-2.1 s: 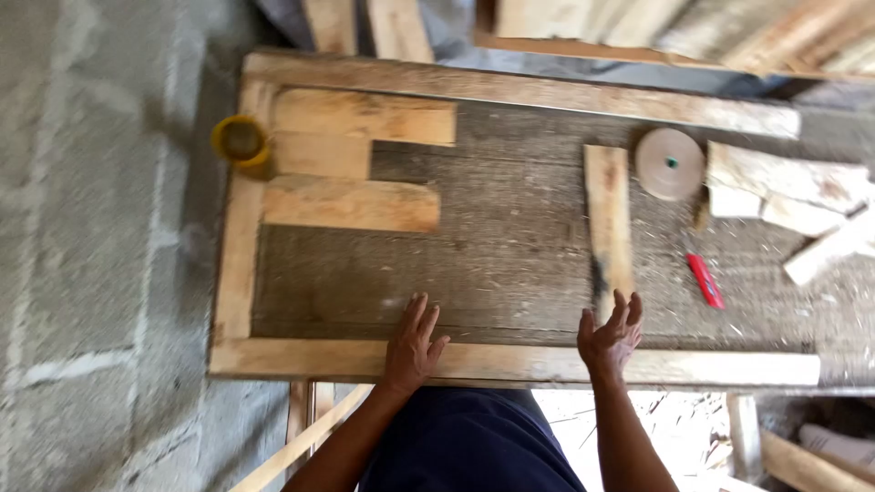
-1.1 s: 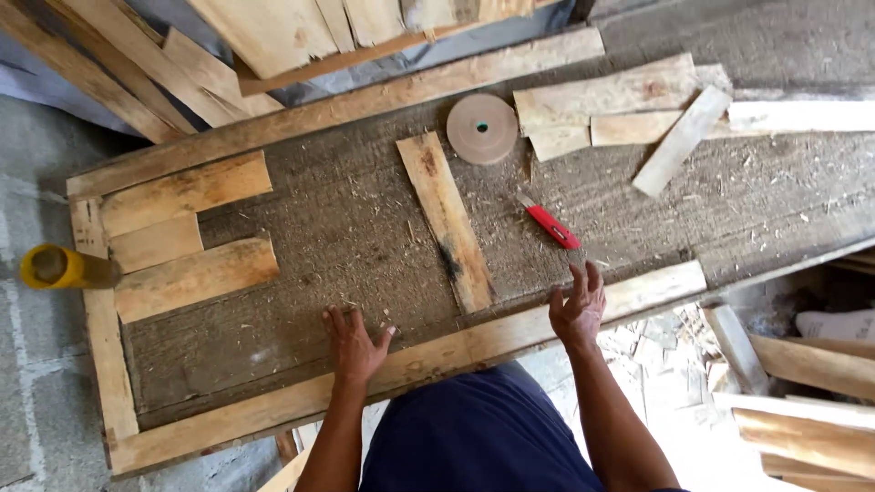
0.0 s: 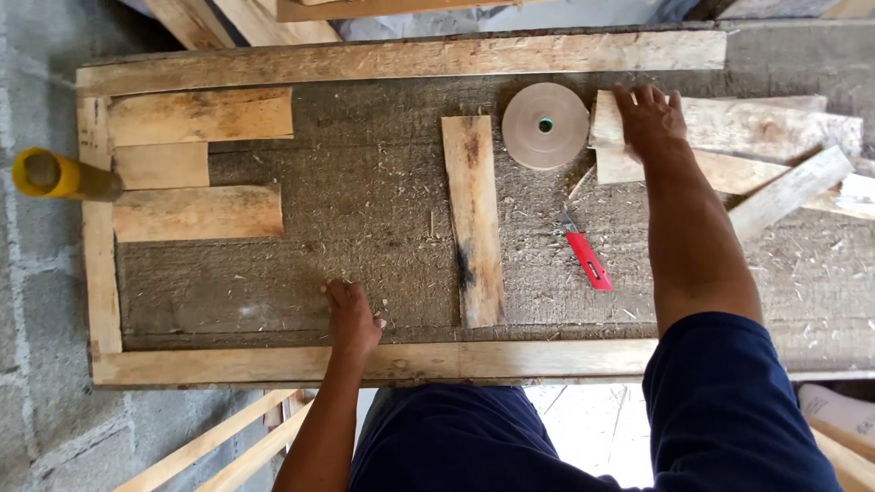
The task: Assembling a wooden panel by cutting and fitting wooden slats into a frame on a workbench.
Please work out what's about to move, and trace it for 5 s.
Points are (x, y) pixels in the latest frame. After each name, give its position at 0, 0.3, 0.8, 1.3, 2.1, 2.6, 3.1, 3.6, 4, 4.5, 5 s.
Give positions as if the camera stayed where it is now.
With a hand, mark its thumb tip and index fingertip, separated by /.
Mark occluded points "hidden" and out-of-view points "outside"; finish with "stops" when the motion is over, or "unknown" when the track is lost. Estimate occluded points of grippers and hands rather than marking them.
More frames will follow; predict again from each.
long mottled pale wooden slat: (731, 128) (748, 112) (688, 185) (542, 256) (575, 291) stops
short wide wooden slat: (622, 165) (622, 165) (622, 165) (622, 165) (622, 165) (635, 171) (531, 240) (509, 240) (506, 238) (493, 243) (454, 241)
left hand: (383, 322)/(354, 290) (383, 318)/(350, 284) (378, 315)/(346, 283) (380, 308)/(344, 275) (376, 307)/(349, 276) (372, 316)/(344, 280) (368, 298)/(344, 282) (421, 287)/(422, 278) (446, 278)/(437, 263) (430, 271)/(431, 267) (382, 263)/(383, 258)
right hand: (633, 150)/(615, 84) (647, 133)/(640, 91) (598, 221)/(610, 205) (483, 279)/(457, 235) (597, 193)/(581, 176) (607, 199)/(612, 196) (490, 282)/(489, 274) (591, 262)/(589, 250) (583, 260)/(578, 254) (567, 259)/(571, 252) (531, 273)/(527, 261)

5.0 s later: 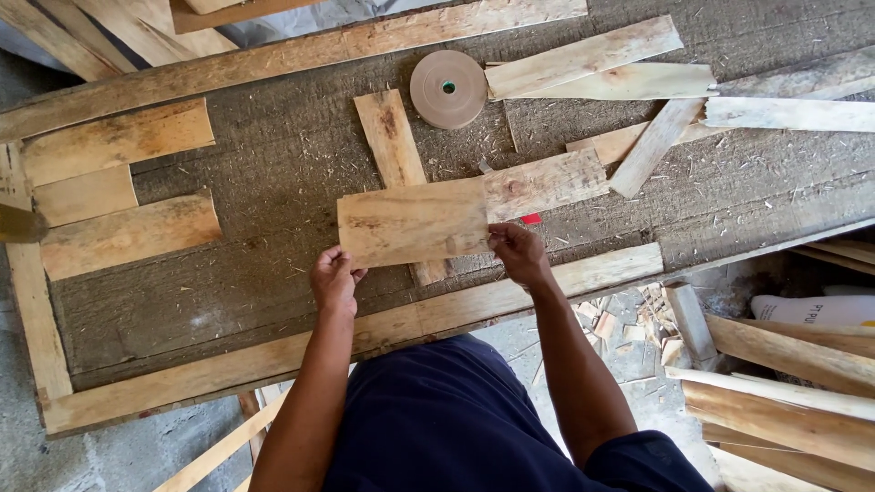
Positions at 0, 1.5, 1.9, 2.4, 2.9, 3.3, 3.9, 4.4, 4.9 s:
long mottled pale wooden slat: (520, 189) (520, 189) (520, 189) (520, 189) (495, 203) (487, 193) (474, 179) stops
short wide wooden slat: (414, 223) (398, 222) (387, 227) (344, 235) (336, 235) (331, 241) (343, 227) (338, 229) (354, 238)
left hand: (348, 254)/(348, 249) (334, 266)/(331, 258) (326, 271)/(325, 265) (294, 290)/(289, 285) (288, 292)/(285, 287) (279, 294)/(276, 288) (281, 262)/(280, 255) (274, 256)/(273, 249) (292, 273)/(292, 270)
right hand: (491, 241)/(486, 231) (491, 234)/(485, 233) (487, 232)/(480, 230) (531, 229)/(539, 217) (488, 210)/(458, 190) (495, 205)/(466, 171) (375, 259)/(394, 249) (410, 259)/(404, 264) (407, 259)/(406, 258)

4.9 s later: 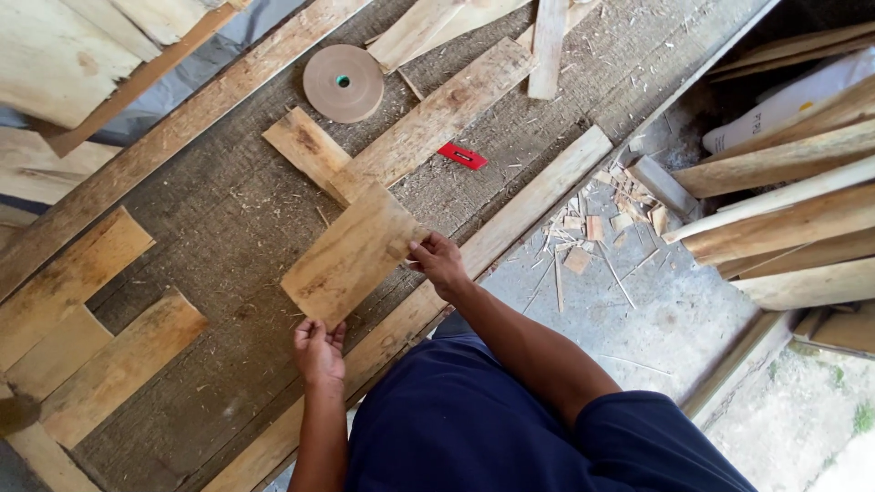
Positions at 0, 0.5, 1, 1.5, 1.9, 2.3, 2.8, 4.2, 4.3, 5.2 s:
short wide wooden slat: (353, 254) (340, 268) (335, 295) (338, 277) (328, 278) (330, 274) (328, 274) (332, 274) (330, 273) (336, 267)
red utility knife: (461, 156) (461, 156) (476, 136) (490, 152) (446, 224) (383, 266) (386, 274) (393, 272) (408, 253) (400, 232)
left hand: (317, 320)/(314, 318) (312, 335)/(306, 330) (312, 362)/(304, 359) (312, 341)/(301, 336) (354, 299)/(353, 297) (394, 274)/(393, 246) (396, 270)/(390, 241) (382, 259)/(382, 244) (359, 266)/(357, 251) (300, 330)/(286, 320)
right hand: (411, 241)/(409, 242) (422, 232)/(421, 230) (496, 148)/(496, 124) (530, 157)/(529, 140) (488, 215)/(482, 207) (435, 252)/(406, 233) (444, 267)/(413, 237) (440, 262)/(420, 244) (451, 251)/(424, 232) (424, 227)/(420, 224)

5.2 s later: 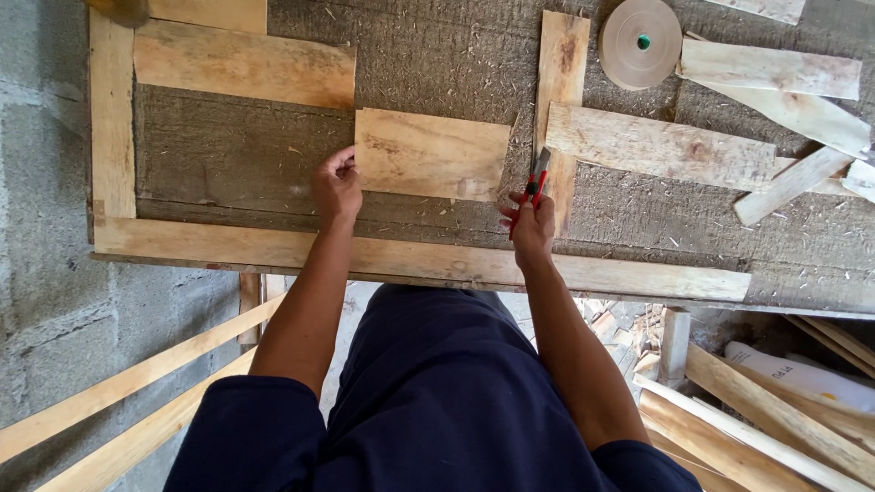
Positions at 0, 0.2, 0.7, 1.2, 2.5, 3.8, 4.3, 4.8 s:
short wide wooden slat: (432, 154) (433, 155) (451, 143) (495, 112) (395, 139) (192, 146) stops
red utility knife: (535, 189) (536, 192) (525, 155) (540, 155) (526, 172) (443, 169) stops
left hand: (356, 169)/(355, 149) (356, 167)/(355, 147) (378, 122)/(386, 108) (414, 125)/(427, 127) (325, 180)/(320, 176) (85, 158)/(85, 146) (86, 167)/(92, 153) (93, 167)/(98, 158)
right hand: (528, 200)/(526, 194) (527, 213)/(530, 203) (523, 163)/(523, 143) (518, 164)/(519, 168) (524, 188)/(537, 167) (274, 153)/(277, 150) (286, 152)/(290, 150) (271, 154)/(276, 152)

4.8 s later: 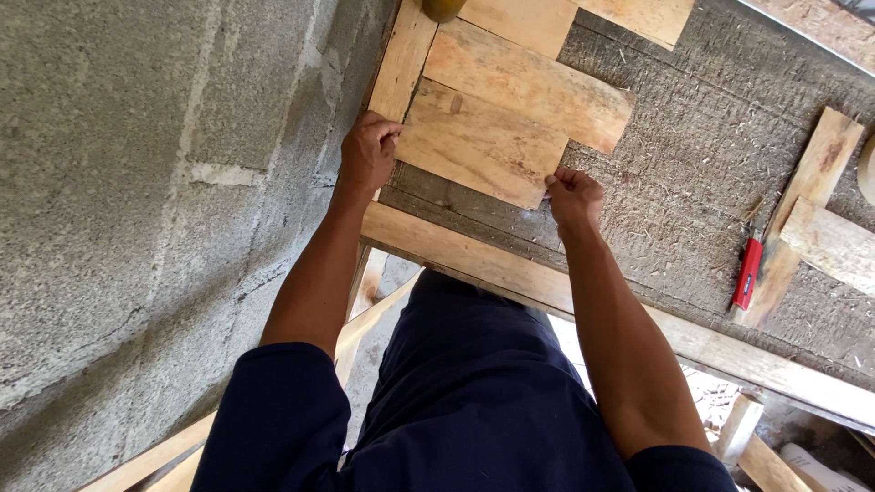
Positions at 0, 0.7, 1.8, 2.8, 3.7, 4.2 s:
short wide wooden slat: (481, 144) (472, 167) (487, 145) stops
left hand: (392, 135)/(399, 128) (371, 168)/(375, 159) (405, 160)/(409, 139) (401, 158)/(413, 143) (399, 162)/(405, 151) (402, 153)/(409, 152)
right hand: (548, 177)/(550, 177) (542, 199)/(544, 198) (551, 179)/(553, 179) (549, 179)/(558, 177) (553, 180)/(562, 179) (556, 181)/(564, 179)

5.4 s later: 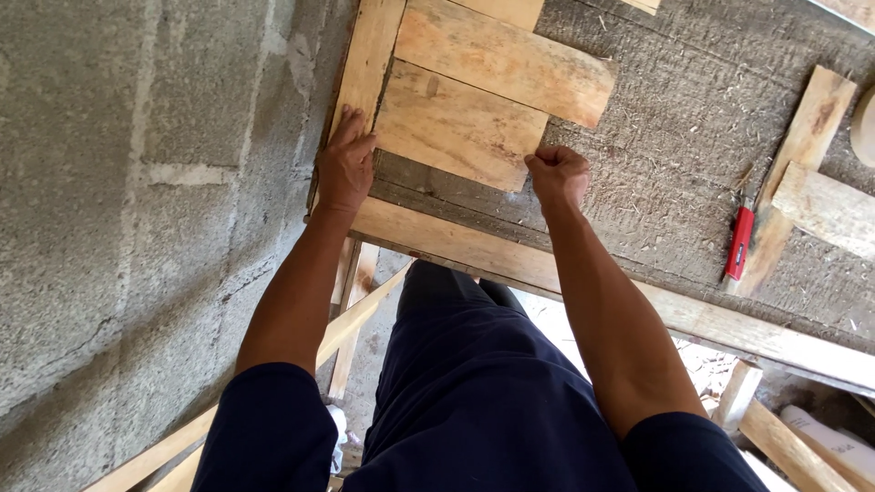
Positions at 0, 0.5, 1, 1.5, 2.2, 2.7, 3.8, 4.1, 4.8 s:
left hand: (367, 141)/(374, 133) (369, 143)/(377, 133) (369, 144)/(376, 135) (367, 144)/(374, 135) (365, 148)/(374, 144) (376, 142)/(372, 147) (391, 137)/(379, 105) (393, 140)/(376, 95) (401, 140)/(383, 97)

